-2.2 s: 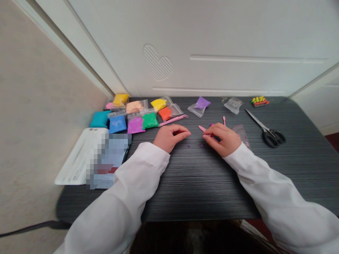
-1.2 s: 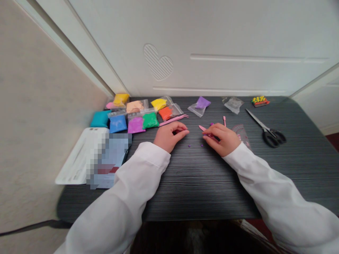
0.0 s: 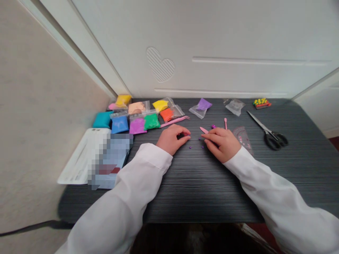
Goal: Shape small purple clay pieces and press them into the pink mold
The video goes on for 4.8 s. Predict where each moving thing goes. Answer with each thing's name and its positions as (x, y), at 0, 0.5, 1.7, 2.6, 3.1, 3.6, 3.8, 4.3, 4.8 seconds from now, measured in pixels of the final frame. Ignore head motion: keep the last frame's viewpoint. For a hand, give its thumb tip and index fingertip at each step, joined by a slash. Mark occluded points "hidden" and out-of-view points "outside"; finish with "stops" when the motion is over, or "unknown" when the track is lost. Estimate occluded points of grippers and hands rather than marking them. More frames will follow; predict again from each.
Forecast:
left hand: (190, 137)/(191, 135) (192, 138)/(189, 137) (191, 138)/(192, 136) (191, 138)/(193, 135) (186, 138)/(190, 133) (185, 129)/(186, 129) stops
right hand: (207, 142)/(201, 136) (210, 156)/(204, 146) (206, 159)/(203, 146) (203, 164)/(199, 148) (205, 161)/(202, 147) (196, 164)/(193, 145) (192, 165)/(190, 146) (190, 168)/(186, 151) (202, 153)/(201, 137)

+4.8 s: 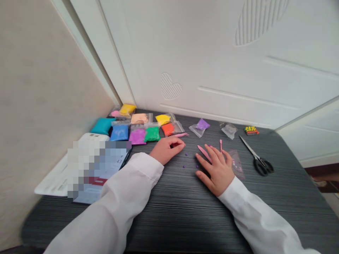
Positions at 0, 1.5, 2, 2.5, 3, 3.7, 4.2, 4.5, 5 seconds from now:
pink plastic clay knife: (204, 152) (204, 152) (204, 152) (204, 152) (204, 152) (204, 152) (209, 165) (224, 171) (230, 177)
left hand: (183, 147)/(185, 147) (190, 161)/(192, 156) (183, 145)/(184, 144) (183, 145)/(184, 144) (189, 159)/(190, 154) (187, 152)/(187, 150) (185, 151)/(186, 148) (186, 150)/(187, 148) (169, 146)/(170, 142)
right hand: (199, 172)/(198, 156) (199, 173)/(196, 157) (190, 181)/(188, 162) (189, 178)/(189, 160) (216, 160)/(212, 150) (223, 152)/(223, 152) (220, 175)/(214, 171) (235, 182)/(231, 180) outside/(158, 237)

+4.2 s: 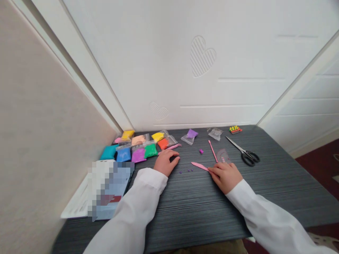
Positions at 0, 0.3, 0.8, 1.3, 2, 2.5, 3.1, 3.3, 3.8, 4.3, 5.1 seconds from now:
pink plastic clay knife: (202, 167) (217, 169) (224, 170) stops
left hand: (179, 158)/(180, 156) (180, 157)/(181, 156) (164, 157)/(165, 153) (167, 158)/(168, 156) (177, 156)/(180, 155) (177, 156)/(179, 155) (177, 156)/(179, 156) (177, 156)/(179, 156) (177, 156)/(179, 156) (163, 156)/(164, 155) (168, 154)/(169, 152)
right hand: (212, 173)/(208, 171) (227, 177)/(225, 176) outside/(166, 236) outside/(178, 251) (200, 163)/(196, 156) (202, 163)/(198, 155) (199, 167)/(201, 165) (200, 167)/(197, 166) (196, 171)/(193, 168) (197, 167)/(194, 164) (193, 162)/(196, 163)

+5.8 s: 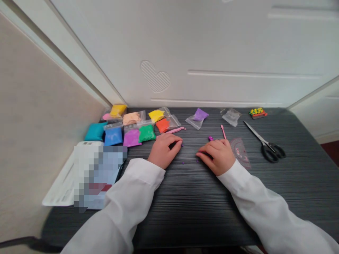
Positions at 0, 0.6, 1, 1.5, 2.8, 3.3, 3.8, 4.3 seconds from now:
clear pink protractor: (240, 152) (240, 152) (240, 152) (240, 152) (263, 175) (279, 205) (274, 192) (258, 173)
right hand: (199, 155)/(199, 153) (193, 160)/(191, 157) (191, 160)/(189, 157) (192, 155)/(189, 149) (266, 200)/(266, 182) (287, 245)/(289, 226) (275, 209)/(275, 193) (276, 207)/(283, 186)

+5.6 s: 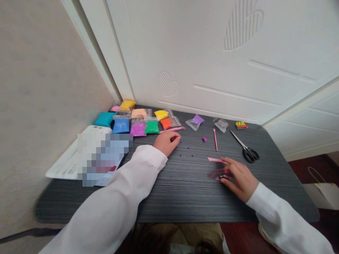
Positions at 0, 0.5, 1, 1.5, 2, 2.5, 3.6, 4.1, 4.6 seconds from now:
pink plastic clay knife: (218, 161) (234, 156) (242, 160) stops
clear pink protractor: (219, 174) (231, 164) (201, 151) (201, 154) (197, 154) (197, 157) stops
left hand: (180, 138)/(181, 139) (180, 138)/(181, 139) (189, 145)/(192, 148) (194, 157)/(192, 159) (192, 150)/(191, 154) (192, 148)/(192, 151) (185, 142)/(184, 145) stops
right hand: (226, 179)/(226, 174) (235, 169)/(238, 168) (209, 149)/(206, 147) (210, 148)/(210, 142) (199, 169)/(202, 141) (199, 174)/(198, 149) (198, 173)/(196, 152) stops

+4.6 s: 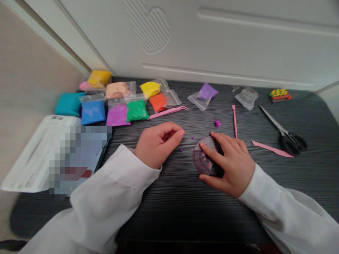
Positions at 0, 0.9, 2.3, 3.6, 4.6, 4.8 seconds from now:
right hand: (205, 177)/(202, 146) (205, 176)/(201, 152) (203, 176)/(201, 151) (201, 173)/(198, 150) (203, 175)/(201, 152) (203, 175)/(201, 153)

